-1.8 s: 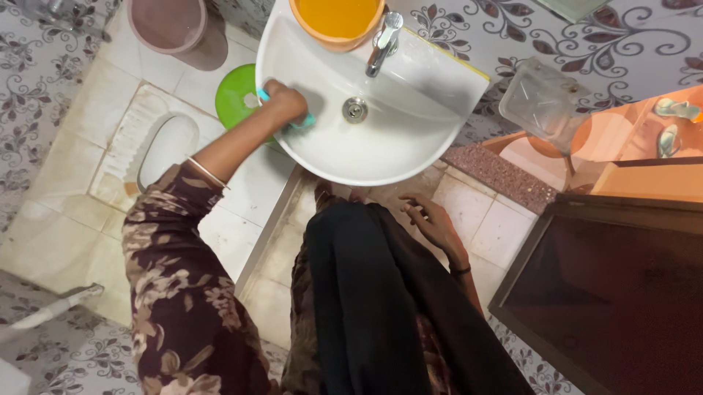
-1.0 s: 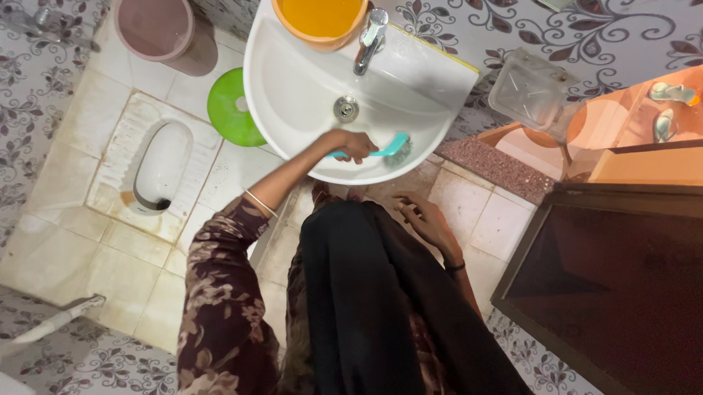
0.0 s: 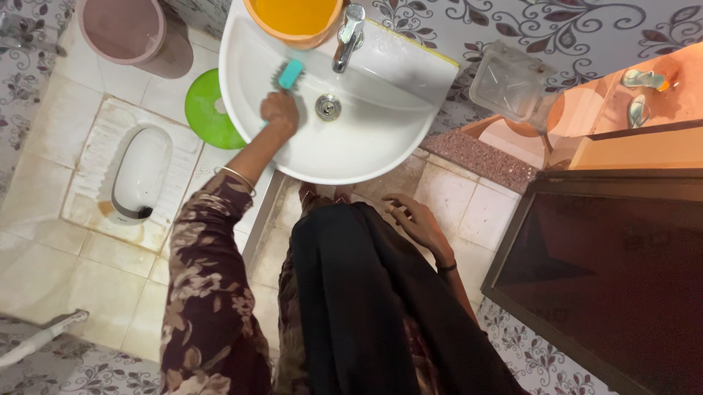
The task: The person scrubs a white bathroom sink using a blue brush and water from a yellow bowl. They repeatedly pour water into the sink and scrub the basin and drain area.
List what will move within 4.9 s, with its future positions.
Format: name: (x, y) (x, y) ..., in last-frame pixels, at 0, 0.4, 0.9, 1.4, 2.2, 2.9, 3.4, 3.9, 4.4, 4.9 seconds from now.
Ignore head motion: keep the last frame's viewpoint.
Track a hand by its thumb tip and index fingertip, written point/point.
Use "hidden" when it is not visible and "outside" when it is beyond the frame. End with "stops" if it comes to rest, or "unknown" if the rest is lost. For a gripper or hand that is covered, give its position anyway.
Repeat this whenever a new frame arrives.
turquoise scrub brush: (281, 95) (375, 138) (347, 154) (370, 143) (303, 145) (279, 115) (262, 95) (341, 158) (346, 140) (358, 135)
left hand: (288, 105)/(286, 102) (366, 149)/(375, 134) (339, 159)/(345, 157) (363, 154)/(365, 147) (300, 157)/(302, 154) (282, 129)/(281, 121) (267, 123)/(268, 116) (341, 155)/(344, 151) (343, 141)/(348, 138) (256, 45)/(257, 48)
right hand: (390, 208)/(386, 196) (389, 209)/(385, 198) (388, 209)/(383, 198) (388, 209)/(383, 197) (387, 206)/(382, 194) (385, 205)/(380, 192) (384, 198)/(379, 185) (363, 177)/(354, 169) (345, 154)/(343, 153) (351, 157)/(346, 155)

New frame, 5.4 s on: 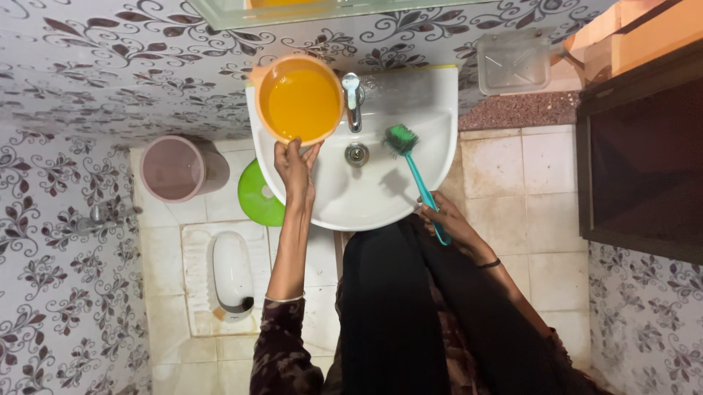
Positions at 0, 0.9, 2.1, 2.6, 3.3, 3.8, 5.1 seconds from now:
turquoise scrub brush: (418, 182) (439, 183) (433, 150) (395, 150) (421, 146) (352, 198) (321, 183)
orange plastic mug (bowl): (299, 101) (383, 108) (310, 85) (311, 84) (302, 85) (292, 85) (278, 92)
left hand: (297, 138)/(297, 141) (380, 142)/(378, 149) (308, 125)/(307, 118) (309, 124)/(311, 120) (293, 126)/(295, 127) (276, 135)/(278, 132) (272, 180)/(276, 174)
right hand: (422, 207)/(418, 202) (450, 205)/(437, 197) (434, 163)/(434, 162) (401, 159)/(403, 156) (425, 153)/(428, 150) (364, 201)/(366, 197) (340, 185)/(340, 181)

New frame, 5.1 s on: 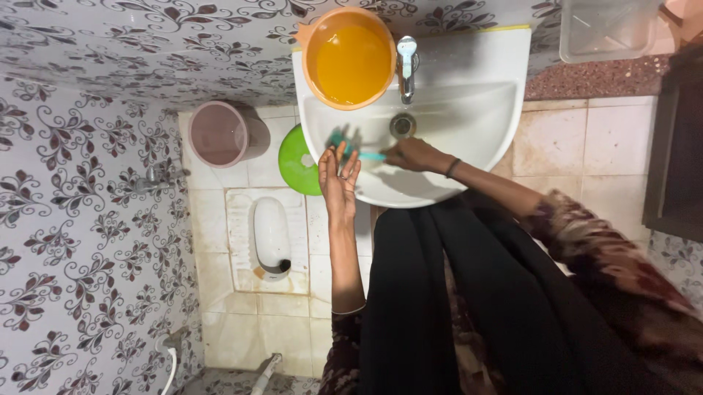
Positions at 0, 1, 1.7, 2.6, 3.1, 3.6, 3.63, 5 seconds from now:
turquoise scrub brush: (373, 157) (425, 152) (477, 110) (412, 171) (384, 168) (396, 140) (399, 141) (418, 179)
left hand: (330, 155)/(333, 148) (349, 162)/(354, 155) (343, 174)/(344, 165) (353, 175)/(353, 166) (360, 176)/(361, 169) (364, 176)/(365, 169) (365, 175)/(365, 169) (420, 195)/(414, 176)
right hand: (394, 160)/(393, 156) (439, 154)/(443, 154) (456, 131)/(471, 121) (427, 173)/(431, 171) (400, 172)/(397, 167) (403, 153)/(409, 149) (402, 153)/(407, 151) (429, 214)/(421, 189)

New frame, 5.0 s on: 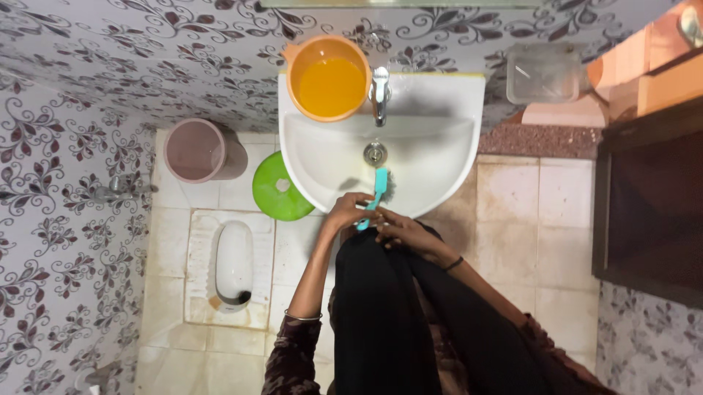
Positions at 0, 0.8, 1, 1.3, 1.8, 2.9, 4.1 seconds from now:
turquoise scrub brush: (375, 201) (339, 168) (380, 186) (341, 156) (349, 155) (338, 138) (399, 164)
left hand: (376, 215)/(372, 198) (340, 178)/(341, 178) (382, 199)/(377, 190) (341, 171)/(344, 169) (348, 160)/(350, 161) (338, 148)/(341, 148) (401, 170)/(398, 166)
right hand: (380, 227)/(375, 205) (463, 202)/(451, 191) (471, 209)/(456, 198) (489, 216)/(474, 205) (512, 215)/(497, 204) (529, 206)/(516, 193) (509, 203)/(497, 191)

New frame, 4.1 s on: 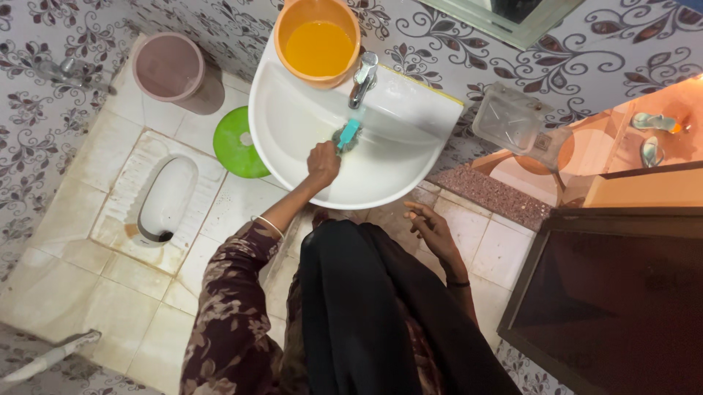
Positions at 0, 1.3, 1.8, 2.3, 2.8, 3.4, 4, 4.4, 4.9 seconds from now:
turquoise scrub brush: (337, 151) (367, 175) (353, 174) (331, 166) (333, 150) (303, 124) (278, 117) (289, 155) (303, 169)
left hand: (337, 158)/(336, 153) (351, 177)/(354, 177) (344, 173)/(343, 176) (335, 169)/(333, 164) (335, 158)/(333, 150) (299, 132)/(297, 137) (274, 123)/(273, 129) (282, 155)/(282, 156) (295, 170)/(293, 171)
right hand: (412, 218)/(407, 205) (413, 224)/(411, 210) (412, 228)/(409, 215) (407, 234)/(405, 217) (404, 233)/(402, 216) (379, 239)/(380, 223) (344, 217)/(340, 204) (332, 211)/(331, 196) (329, 221)/(327, 205)

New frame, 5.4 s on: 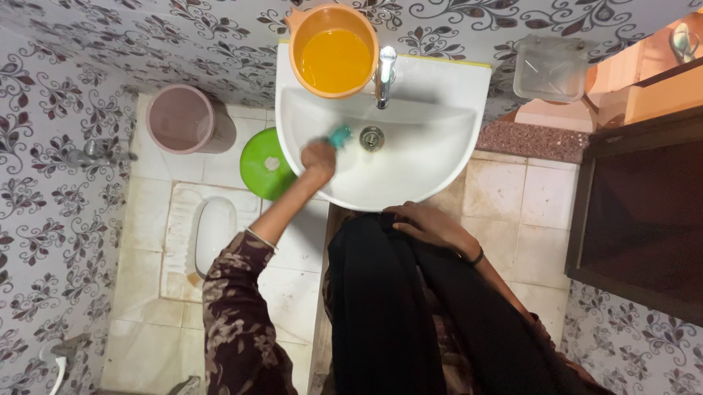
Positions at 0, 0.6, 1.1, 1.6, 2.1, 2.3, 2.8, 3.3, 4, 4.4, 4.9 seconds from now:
turquoise scrub brush: (327, 149) (334, 148) (372, 158) (393, 159) (349, 176) (402, 171) (292, 142) (286, 128) (332, 192) (340, 190) (355, 193)
left hand: (328, 154)/(327, 157) (333, 156)/(332, 155) (363, 175)/(363, 172) (386, 167)/(388, 160) (340, 187)/(351, 176) (386, 187)/(399, 166) (283, 147)/(283, 151) (283, 144)/(285, 150) (321, 197)/(329, 186) (327, 193)/(332, 186) (340, 195)/(348, 186)
right hand: (396, 229)/(388, 211) (404, 229)/(395, 211) (392, 228)/(385, 213) (391, 227)/(383, 208) (393, 228)/(387, 208) (389, 225)/(384, 205) (388, 223)/(384, 208) (392, 223)/(390, 205) (381, 228)/(375, 209) (378, 228)/(372, 211) (376, 229)/(368, 211)

